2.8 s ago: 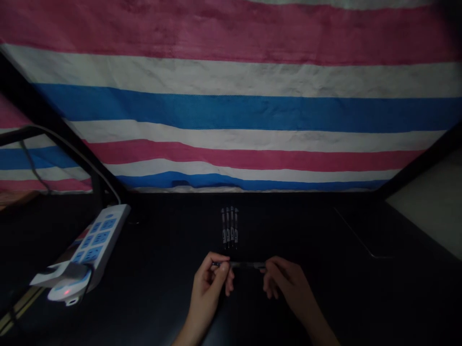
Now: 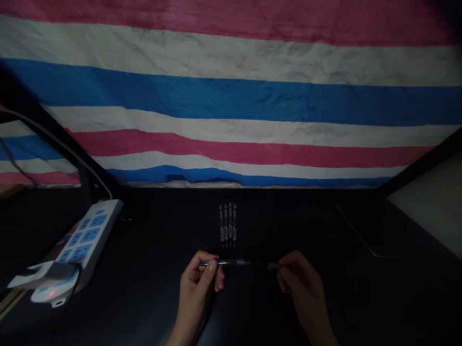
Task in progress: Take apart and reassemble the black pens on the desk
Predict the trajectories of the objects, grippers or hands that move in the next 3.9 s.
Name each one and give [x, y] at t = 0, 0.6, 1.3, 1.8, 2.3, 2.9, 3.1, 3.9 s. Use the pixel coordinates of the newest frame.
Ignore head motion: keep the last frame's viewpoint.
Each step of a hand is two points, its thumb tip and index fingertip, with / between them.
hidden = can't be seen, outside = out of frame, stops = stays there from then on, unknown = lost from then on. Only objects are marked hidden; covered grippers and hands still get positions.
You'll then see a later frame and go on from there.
black pen: [242, 263] [237, 268] [234, 270] [232, 262] [214, 222] [214, 225] [213, 224] [219, 226]
left hand: [216, 259]/[218, 262] [221, 264]/[223, 264] [219, 261]/[221, 263] [221, 253]/[222, 246] [213, 204]/[206, 191] [213, 206]/[208, 197] [214, 207]/[209, 197] [217, 219]/[217, 215]
right hand: [280, 266]/[281, 268] [266, 274]/[263, 269] [262, 278]/[257, 276] [253, 277]/[248, 276] [253, 230]/[244, 227] [252, 226]/[245, 227] [251, 228]/[244, 228] [249, 231]/[240, 219]

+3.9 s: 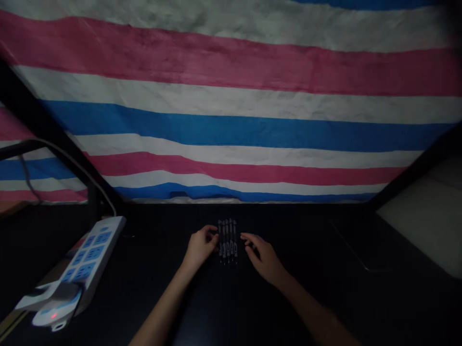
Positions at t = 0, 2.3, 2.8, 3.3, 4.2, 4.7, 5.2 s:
black pen: [221, 242] [249, 239] [248, 240] [246, 241] [247, 241] [247, 243] [248, 239]
black pen: [224, 241] [224, 241] [252, 239] stops
black pen: [228, 241] [228, 241] [228, 241] [253, 240] stops
black pen: [232, 240] [232, 240] [232, 240] [257, 239] stops
black pen: [235, 241] [235, 241] [261, 240] stops
right hand: [249, 247]/[240, 235] [282, 236]/[276, 233] [265, 262]/[262, 238] [263, 265]/[257, 244] [321, 228]/[319, 223] [265, 264]/[260, 234] [263, 261]/[256, 239]

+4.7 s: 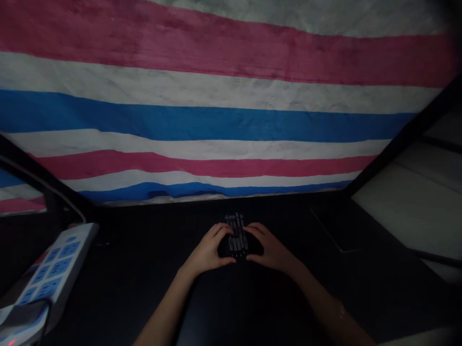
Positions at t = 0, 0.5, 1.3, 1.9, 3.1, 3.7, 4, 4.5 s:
black pen: [231, 238] [232, 235] [234, 233] [232, 232] [232, 256] [235, 254] stops
left hand: [235, 261]/[234, 236] [241, 254]/[240, 237] [233, 243]/[240, 237] [225, 237]/[239, 227] [231, 234]/[233, 230] [231, 231]/[233, 228] [228, 229]/[229, 225] [228, 228]/[227, 225]
right hand: [248, 257]/[243, 229] [246, 255]/[240, 234] [246, 253]/[241, 235] [255, 230]/[252, 223] [232, 268]/[224, 283] [230, 274]/[233, 280] [233, 265]/[229, 273] [235, 262]/[227, 274]

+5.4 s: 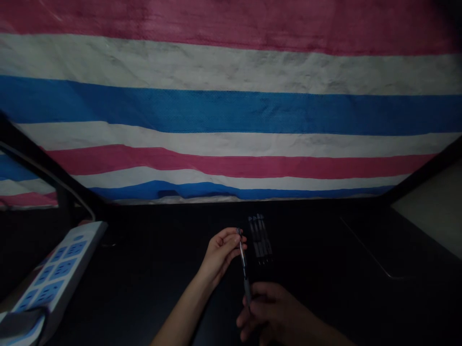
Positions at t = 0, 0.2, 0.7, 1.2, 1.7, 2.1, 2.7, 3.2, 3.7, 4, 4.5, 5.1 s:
black pen: [245, 269] [242, 272] [240, 272] [248, 271] [247, 268] [246, 265] [247, 266] [249, 259] stops
left hand: [241, 236]/[241, 232] [234, 230]/[234, 227] [230, 227]/[229, 225] [248, 243]/[241, 241] [242, 240]/[240, 237] [242, 237]/[240, 236] [243, 239]/[239, 239] [248, 243]/[247, 227] [246, 241]/[238, 216] [247, 240]/[241, 223] [243, 236]/[235, 219] [244, 236]/[237, 221]
right hand: [248, 305]/[245, 304] [249, 330]/[247, 316] [251, 337]/[249, 320] [249, 304]/[252, 301] [253, 285]/[244, 295] [252, 284]/[251, 296] [251, 286]/[254, 301] [248, 288]/[257, 295] [256, 282]/[255, 301] [263, 293]/[263, 308] [263, 298]/[267, 310] [264, 301]/[270, 311]

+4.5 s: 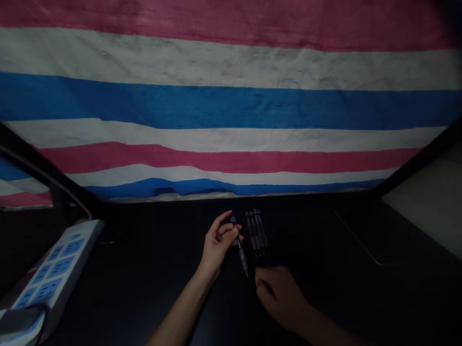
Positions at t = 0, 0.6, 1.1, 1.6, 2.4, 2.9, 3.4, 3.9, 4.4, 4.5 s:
black pen: [240, 248] [241, 250] [242, 239] [243, 238] [242, 241] [235, 241] stops
black pen: [250, 235] [250, 235] [250, 235] [249, 233] [254, 240] [271, 240] [259, 241] [222, 256] [222, 266] [224, 264]
left hand: [240, 230]/[232, 214] [241, 229]/[234, 215] [237, 236]/[243, 223] [242, 247]/[254, 246] [235, 242]/[247, 241] [236, 239]/[245, 236] [236, 226]/[241, 229] [221, 222]/[225, 219] [221, 234]/[223, 232] [222, 235]/[222, 235]
right hand: [260, 287]/[263, 297] [260, 290]/[265, 298] [261, 282]/[259, 288] [258, 261]/[249, 259] [263, 264]/[254, 266] [290, 253]/[291, 256] [284, 273]/[286, 279] [245, 275]/[232, 264] [228, 288]/[224, 301] [226, 295]/[231, 300]

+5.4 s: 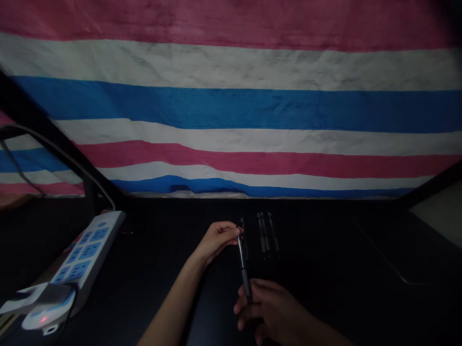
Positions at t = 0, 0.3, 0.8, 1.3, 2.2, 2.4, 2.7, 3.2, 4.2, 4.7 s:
left hand: [242, 231]/[241, 231] [242, 231]/[242, 231] [241, 227]/[241, 229] [231, 216]/[232, 217] [229, 215]/[230, 217] [232, 218]/[232, 220] [242, 234]/[240, 231] [242, 241]/[241, 237] [240, 237]/[238, 235] [240, 239]/[237, 236]
right hand: [249, 281]/[240, 295] [249, 283]/[241, 293] [250, 279]/[241, 289] [242, 309]/[248, 307] [245, 314]/[249, 306] [245, 311]/[247, 305] [245, 300]/[247, 300] [250, 284]/[247, 298] [249, 283]/[248, 289] [251, 277]/[245, 291]

